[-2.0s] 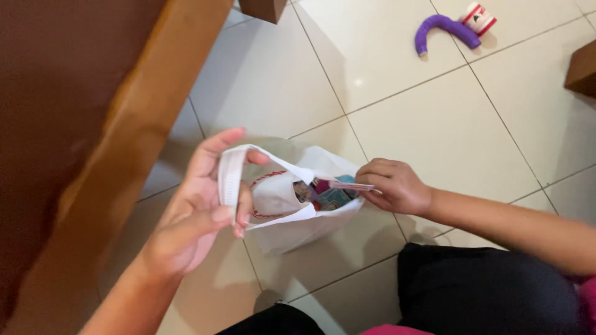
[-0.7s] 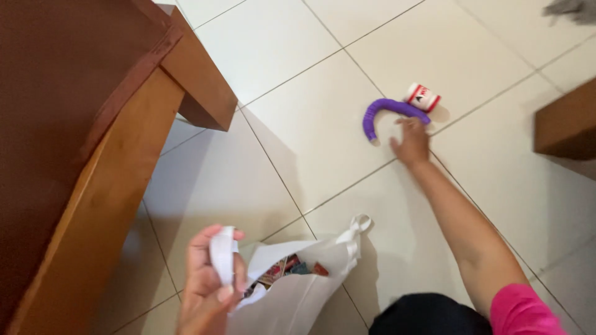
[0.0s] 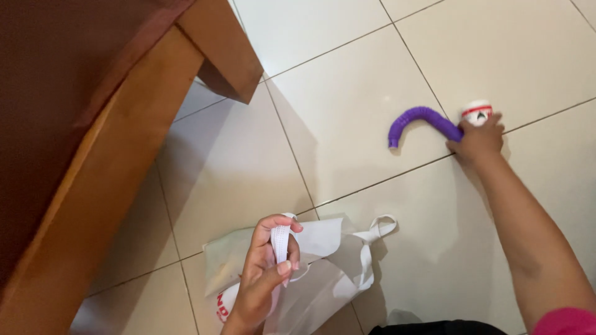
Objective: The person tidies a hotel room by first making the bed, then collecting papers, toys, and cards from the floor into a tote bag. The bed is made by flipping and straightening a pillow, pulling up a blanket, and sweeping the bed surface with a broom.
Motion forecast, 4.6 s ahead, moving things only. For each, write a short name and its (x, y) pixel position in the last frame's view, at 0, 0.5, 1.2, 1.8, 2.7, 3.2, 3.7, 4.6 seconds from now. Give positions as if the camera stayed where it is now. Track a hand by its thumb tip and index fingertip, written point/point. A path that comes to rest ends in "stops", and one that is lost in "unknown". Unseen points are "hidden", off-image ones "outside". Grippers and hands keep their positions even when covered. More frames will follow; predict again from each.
white tote bag with red lettering: (307, 277) (308, 277) (285, 285) (270, 288) (321, 244) hidden hidden outside
purple bendy tube toy: (421, 114) (443, 139) (322, 266) (277, 325) (290, 326) hidden hidden hidden
small white and red container: (477, 114) (488, 167) (353, 213) hidden hidden hidden hidden hidden
left hand: (289, 264)/(290, 221) (270, 240)/(265, 199) (263, 250)/(249, 187) outside/(158, 240) outside unknown
right hand: (447, 148)/(460, 127) (460, 183)/(475, 170) (357, 246)/(353, 232) (330, 248)/(328, 221) (433, 281)/(424, 291) unknown

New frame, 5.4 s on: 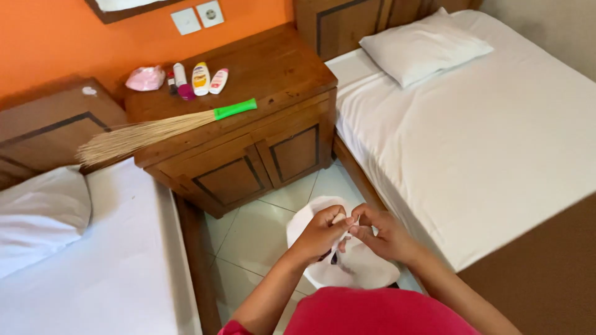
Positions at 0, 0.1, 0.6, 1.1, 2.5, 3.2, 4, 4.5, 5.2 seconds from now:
white tote bag with red lettering: (340, 253) (343, 247) (386, 182) (406, 135) (401, 123) (388, 132) (383, 150) (382, 97) (340, 86)
purple bendy tube toy: hidden hidden hidden (425, 78) (413, 73) (409, 80) hidden hidden hidden
left hand: (352, 219)/(344, 228) (353, 204)/(346, 215) (399, 144)/(392, 154) (410, 116)/(409, 111) (407, 85)/(393, 90) (378, 96)/(368, 105) (394, 103)/(394, 121) (248, 140)/(250, 140) (210, 168)/(208, 167)
right hand: (352, 232)/(353, 220) (355, 224)/(355, 207) (401, 161)/(401, 148) (419, 103)/(419, 99) (435, 122)/(432, 131) (443, 145)/(445, 154) (403, 138)/(404, 136) (400, 51)/(403, 65) (340, 52)/(344, 55)

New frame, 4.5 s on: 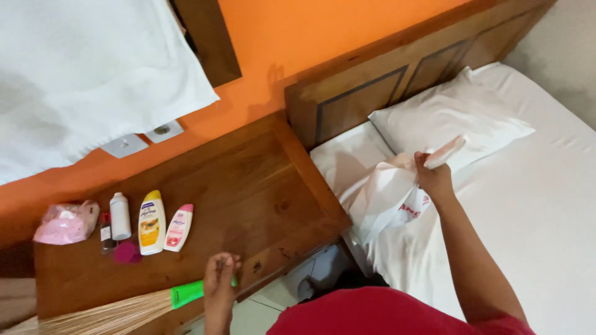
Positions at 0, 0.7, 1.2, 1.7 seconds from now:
white tote bag with red lettering: (389, 197) (329, 150) (322, 176) (322, 176)
left hand: (228, 261)/(231, 258) (174, 297)/(171, 293) (192, 274)/(177, 273) (239, 331)/outside
right hand: (417, 155)/(416, 166) (330, 111)/(334, 112) (279, 183)/(284, 159) (251, 262)/(236, 242)

